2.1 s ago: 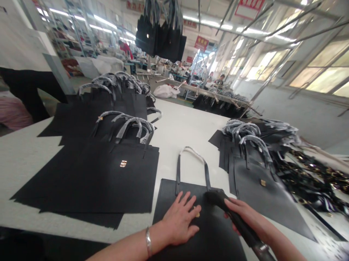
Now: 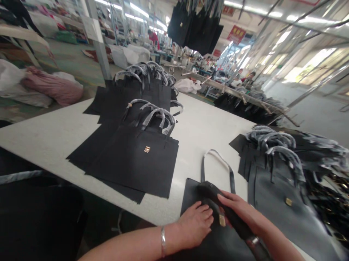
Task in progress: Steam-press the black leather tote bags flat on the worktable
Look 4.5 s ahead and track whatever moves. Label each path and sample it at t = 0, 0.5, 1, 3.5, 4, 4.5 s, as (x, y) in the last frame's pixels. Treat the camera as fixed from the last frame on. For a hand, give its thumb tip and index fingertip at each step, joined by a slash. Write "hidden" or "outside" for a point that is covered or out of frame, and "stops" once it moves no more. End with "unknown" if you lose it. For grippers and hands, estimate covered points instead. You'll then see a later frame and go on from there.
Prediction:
black handheld steamer nozzle: (226, 210) (235, 202) (211, 197) hidden hidden outside
black tote bag with gold clasp: (215, 228) (215, 228) (215, 228) hidden (247, 155) (294, 216)
left hand: (215, 230)/(214, 218) (212, 230)/(211, 224) (209, 232)/(208, 230) unknown
right hand: (217, 194)/(214, 197) (221, 187)/(219, 187) (202, 185)/(202, 189) unknown

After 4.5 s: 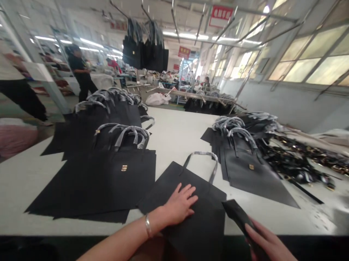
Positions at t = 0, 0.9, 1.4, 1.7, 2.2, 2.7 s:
black handheld steamer nozzle: (243, 221) (230, 202) (246, 209) (250, 212) (209, 203) (202, 195)
left hand: (192, 211)/(196, 198) (199, 216)/(201, 204) (199, 216)/(201, 204) (200, 215)/(202, 204) (187, 210)/(188, 205) (185, 206)/(185, 206)
right hand: (240, 220)/(238, 213) (222, 186)/(222, 184) (235, 191)/(234, 193) (243, 199)/(242, 198) (198, 191)/(196, 187) (192, 184)/(191, 182)

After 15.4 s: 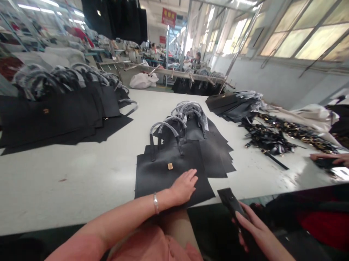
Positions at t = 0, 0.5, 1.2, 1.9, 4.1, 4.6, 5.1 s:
black handheld steamer nozzle: (239, 217) (231, 215) (205, 181) (206, 162) hidden (173, 176) (161, 175)
black tote bag with gold clasp: (172, 178) (127, 211) stops
left hand: (194, 188)/(197, 178) (203, 197)/(204, 186) (186, 185)/(184, 168) (185, 185)/(184, 168) unknown
right hand: (235, 210)/(235, 202) (220, 196)/(219, 201) (196, 165)/(197, 167) (197, 149)/(198, 151) (177, 166)/(176, 157) (162, 170)/(164, 170) (151, 169)/(155, 170)

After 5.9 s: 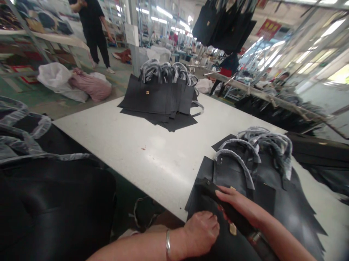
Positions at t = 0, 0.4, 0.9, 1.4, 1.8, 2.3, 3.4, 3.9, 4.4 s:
black handheld steamer nozzle: (228, 208) (223, 203) (239, 212) (221, 214) (219, 212) (228, 222) hidden hidden hidden
black tote bag with gold clasp: (226, 239) (226, 239) (226, 239) (226, 239) (226, 239) (226, 239) (242, 222) hidden hidden
left hand: (217, 235)/(216, 231) (218, 237)/(216, 234) (228, 255)/(230, 230) (235, 259)/(232, 235) (236, 258)/(234, 235) (236, 260)/(232, 235) (229, 208)/(228, 194) (240, 199)/(241, 185) (188, 146)/(187, 142)
right hand: (214, 189)/(208, 187) (210, 187)/(206, 187) (228, 196)/(226, 190) (212, 198)/(207, 200) (210, 195)/(207, 201) (213, 198)/(210, 205) unknown

